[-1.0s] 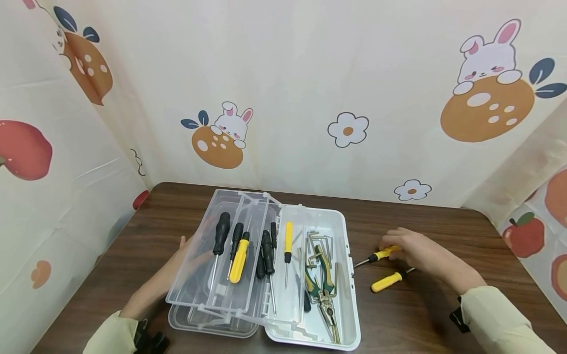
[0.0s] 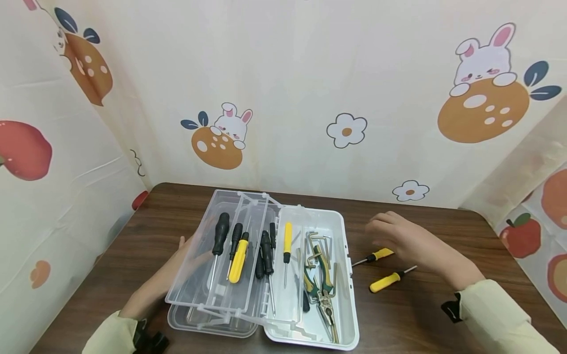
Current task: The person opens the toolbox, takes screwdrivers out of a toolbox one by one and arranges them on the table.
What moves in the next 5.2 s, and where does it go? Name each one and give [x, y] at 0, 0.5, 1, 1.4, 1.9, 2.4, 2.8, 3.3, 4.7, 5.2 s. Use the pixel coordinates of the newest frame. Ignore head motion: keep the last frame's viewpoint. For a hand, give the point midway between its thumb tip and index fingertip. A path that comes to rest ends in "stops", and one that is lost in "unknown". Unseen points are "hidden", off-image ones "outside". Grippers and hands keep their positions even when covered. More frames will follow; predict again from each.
slim yellow-handled screwdriver: [287, 250] [287, 250] [287, 250] [287, 250] [285, 253] [288, 242] [321, 230] [358, 237] [364, 240] [366, 240]
right hand: [371, 240] [330, 234] [297, 236] [289, 246] [283, 252] [290, 243] [324, 235] [362, 239] [368, 244] [355, 234]

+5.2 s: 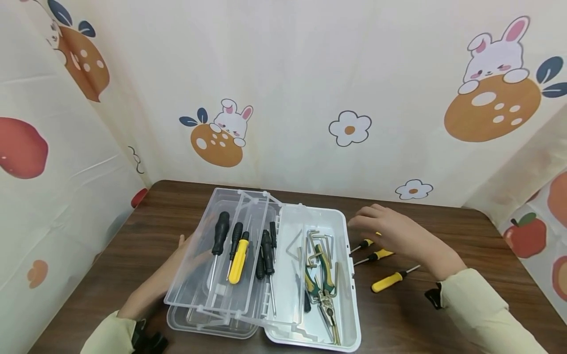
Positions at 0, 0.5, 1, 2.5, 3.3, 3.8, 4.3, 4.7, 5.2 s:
long black screwdriver: [269, 267] [269, 267] [269, 267] [290, 255] [350, 233] [381, 247] [387, 264] stops
right hand: [357, 234] [323, 236] [280, 255] [295, 252] [356, 233] [388, 249] [393, 266] [391, 266] [378, 260]

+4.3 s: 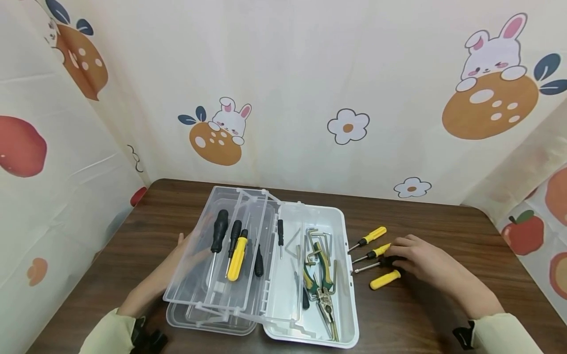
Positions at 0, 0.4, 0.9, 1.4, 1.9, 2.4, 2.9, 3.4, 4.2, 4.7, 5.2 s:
short black screwdriver: [306, 296] [306, 296] [306, 296] [306, 296] [306, 296] [306, 296] hidden hidden [308, 295] [333, 261] [361, 271]
right hand: [391, 263] [390, 264] [376, 257] [356, 253] [328, 272] [314, 293] [310, 308] [309, 315] [313, 308] [335, 272] [379, 256]

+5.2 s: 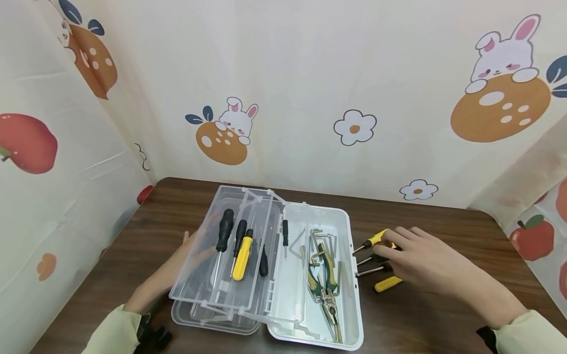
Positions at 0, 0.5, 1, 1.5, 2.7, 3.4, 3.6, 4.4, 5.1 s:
short black screwdriver: [366, 273] [396, 284] [399, 300] [400, 302] [404, 298] stops
short black screwdriver: [263, 262] [263, 262] [263, 262] [263, 262] [263, 262] [263, 262] [264, 267] [274, 274] [287, 263]
right hand: [385, 259] [398, 285] [395, 306] [399, 308] [324, 268] [280, 267] [275, 266] [276, 283] [289, 276]

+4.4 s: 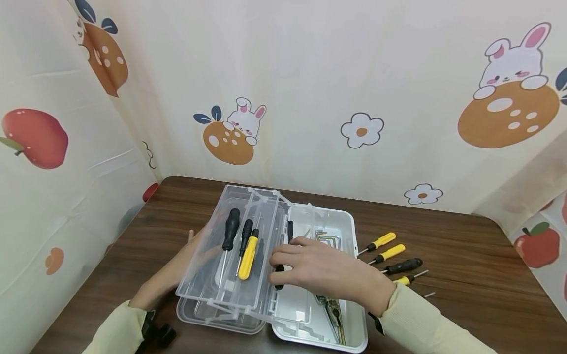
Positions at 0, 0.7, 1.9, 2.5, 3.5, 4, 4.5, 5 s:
short black screwdriver: [279, 274] [293, 263] [380, 275] [376, 298] stops
right hand: [281, 283] [294, 276] [381, 281] [377, 307] [373, 299] [370, 273] [334, 249] [307, 241]

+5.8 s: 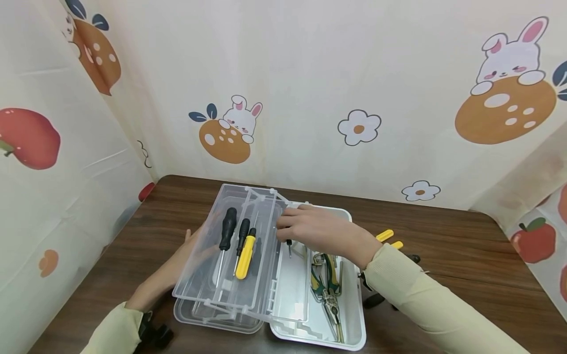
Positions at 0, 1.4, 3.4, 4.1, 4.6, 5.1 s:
tiny black precision screwdriver: [289, 241] [371, 216] [369, 230] stops
left hand: [221, 228] [222, 227] [220, 228] [220, 228] [216, 225] [200, 208]
right hand: [286, 242] [373, 219] [361, 246] [354, 277] [355, 284] [355, 284]

